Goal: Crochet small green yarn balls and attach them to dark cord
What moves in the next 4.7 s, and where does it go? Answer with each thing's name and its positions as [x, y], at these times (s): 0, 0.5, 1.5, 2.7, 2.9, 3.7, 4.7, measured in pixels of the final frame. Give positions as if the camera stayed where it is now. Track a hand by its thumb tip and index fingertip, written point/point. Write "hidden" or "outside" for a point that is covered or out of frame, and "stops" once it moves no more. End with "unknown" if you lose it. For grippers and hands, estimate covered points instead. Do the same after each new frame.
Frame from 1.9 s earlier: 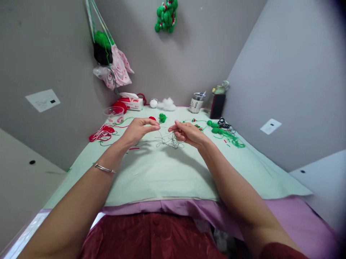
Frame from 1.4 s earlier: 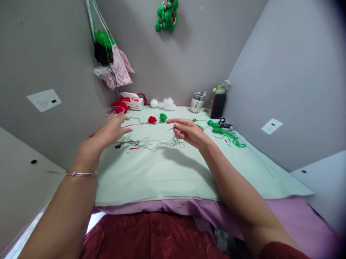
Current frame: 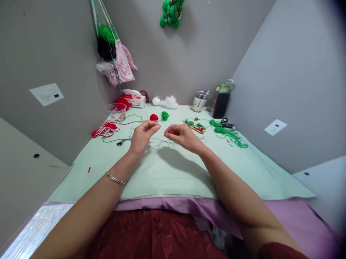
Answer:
dark cord: [165, 142] [165, 141] [165, 142] [163, 142] [163, 142] [166, 142] [177, 135]
left hand: [161, 126]/[159, 127] [164, 127]/[165, 131] [163, 130]/[161, 134] [162, 135]/[160, 138] [158, 126]/[158, 131] [161, 127]/[158, 131] [157, 130]/[160, 135]
right hand: [166, 135]/[167, 138] [165, 129]/[166, 133] [166, 131]/[166, 135] [164, 136]/[164, 141] [166, 134]/[167, 138] [166, 134]/[166, 138] [236, 98]/[239, 111]

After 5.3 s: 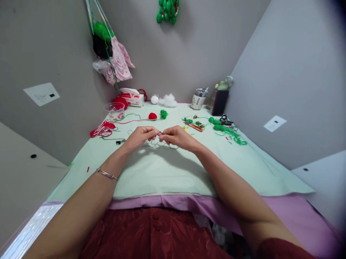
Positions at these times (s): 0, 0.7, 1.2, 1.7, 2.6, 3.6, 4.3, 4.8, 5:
dark cord: [159, 142] [173, 132] [183, 129] [158, 140] [184, 127] [185, 132] [188, 131] [191, 130] [181, 132]
left hand: [160, 131]/[161, 138] [156, 131]/[158, 137] [156, 131]/[157, 137] [160, 135]/[161, 141] [149, 131]/[149, 137] [150, 131]/[149, 137] [145, 132]/[143, 137] [138, 131]/[141, 126] [161, 129]/[164, 118]
right hand: [158, 137]/[161, 141] [207, 109]/[210, 105] [190, 115]/[191, 121] [162, 136]/[162, 137] [205, 112]/[207, 112] [196, 106]/[198, 111] [215, 102]/[216, 107] [198, 110]/[198, 114] [178, 123]/[177, 128]

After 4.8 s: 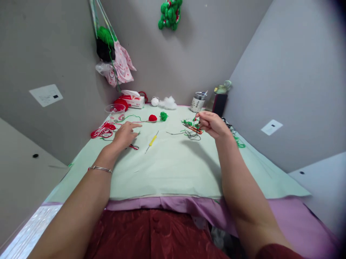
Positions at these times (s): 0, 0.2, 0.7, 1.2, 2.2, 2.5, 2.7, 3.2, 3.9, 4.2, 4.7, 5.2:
dark cord: [190, 132] [181, 134] [191, 136] [194, 137] [178, 146] [172, 146] stops
green yarn strand: [134, 116] [134, 116] [134, 116] [134, 116] [134, 116] [134, 116] [134, 116] [134, 116] [134, 116] [134, 116] [131, 114] [158, 113]
left hand: [138, 133]/[141, 128] [161, 131]/[164, 120] [139, 128]/[141, 133] [137, 133]/[135, 131] [101, 123]/[104, 123] [110, 123]/[111, 120] [138, 118]/[139, 110] [149, 127]/[153, 126] [143, 114]/[145, 114] [135, 113]/[135, 114] [110, 110]/[110, 112] [153, 112]/[152, 117]
right hand: [198, 113]/[197, 116] [178, 125]/[177, 130] [208, 107]/[208, 110] [211, 109]/[210, 111] unknown

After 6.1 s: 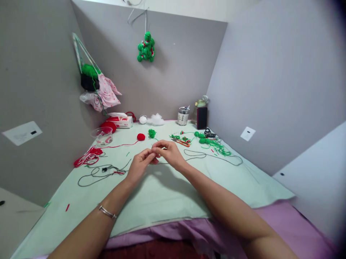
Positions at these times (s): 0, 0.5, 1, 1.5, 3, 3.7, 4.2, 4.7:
yellow crochet hook: [143, 160] [145, 159] [143, 158] hidden [143, 160] [142, 160] [142, 160] [145, 149]
green yarn strand: [157, 151] [151, 149] [152, 148] [153, 146] stops
left hand: [157, 153]/[158, 154] [138, 143]/[142, 142] [152, 152]/[154, 157] [148, 149]/[150, 146] [149, 153]/[154, 146] stops
right hand: [154, 148]/[154, 148] [147, 158]/[149, 158] [152, 151]/[154, 153] [152, 148]/[153, 151] [152, 150]/[151, 156] [151, 150]/[151, 156] [151, 150]/[152, 157] [151, 150]/[150, 155]

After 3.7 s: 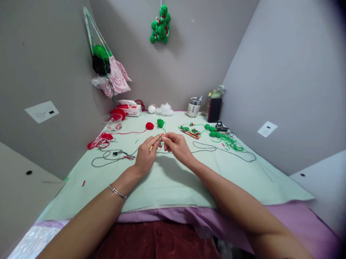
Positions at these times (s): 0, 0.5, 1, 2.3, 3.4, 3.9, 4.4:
yellow crochet hook: [152, 147] [152, 147] [155, 137] hidden [148, 150] stops
green yarn strand: [163, 134] [163, 134] [161, 134] [159, 140] [155, 135] [159, 137] [158, 135]
left hand: [160, 141]/[165, 135] [159, 141]/[165, 134] [159, 142]/[164, 134] [160, 138]/[162, 141] [145, 132]/[146, 129] [159, 138]/[162, 148] [154, 137]/[158, 136]

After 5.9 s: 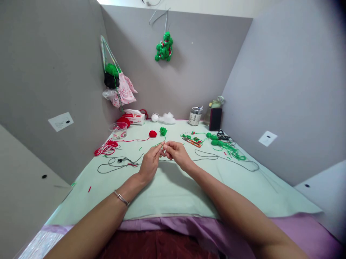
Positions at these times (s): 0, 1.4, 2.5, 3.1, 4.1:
yellow crochet hook: [162, 147] [160, 146] hidden hidden [153, 157]
left hand: [163, 149]/[167, 143] [161, 149]/[168, 145] [161, 146]/[160, 146] [159, 144]/[160, 145] [157, 142]/[160, 144]

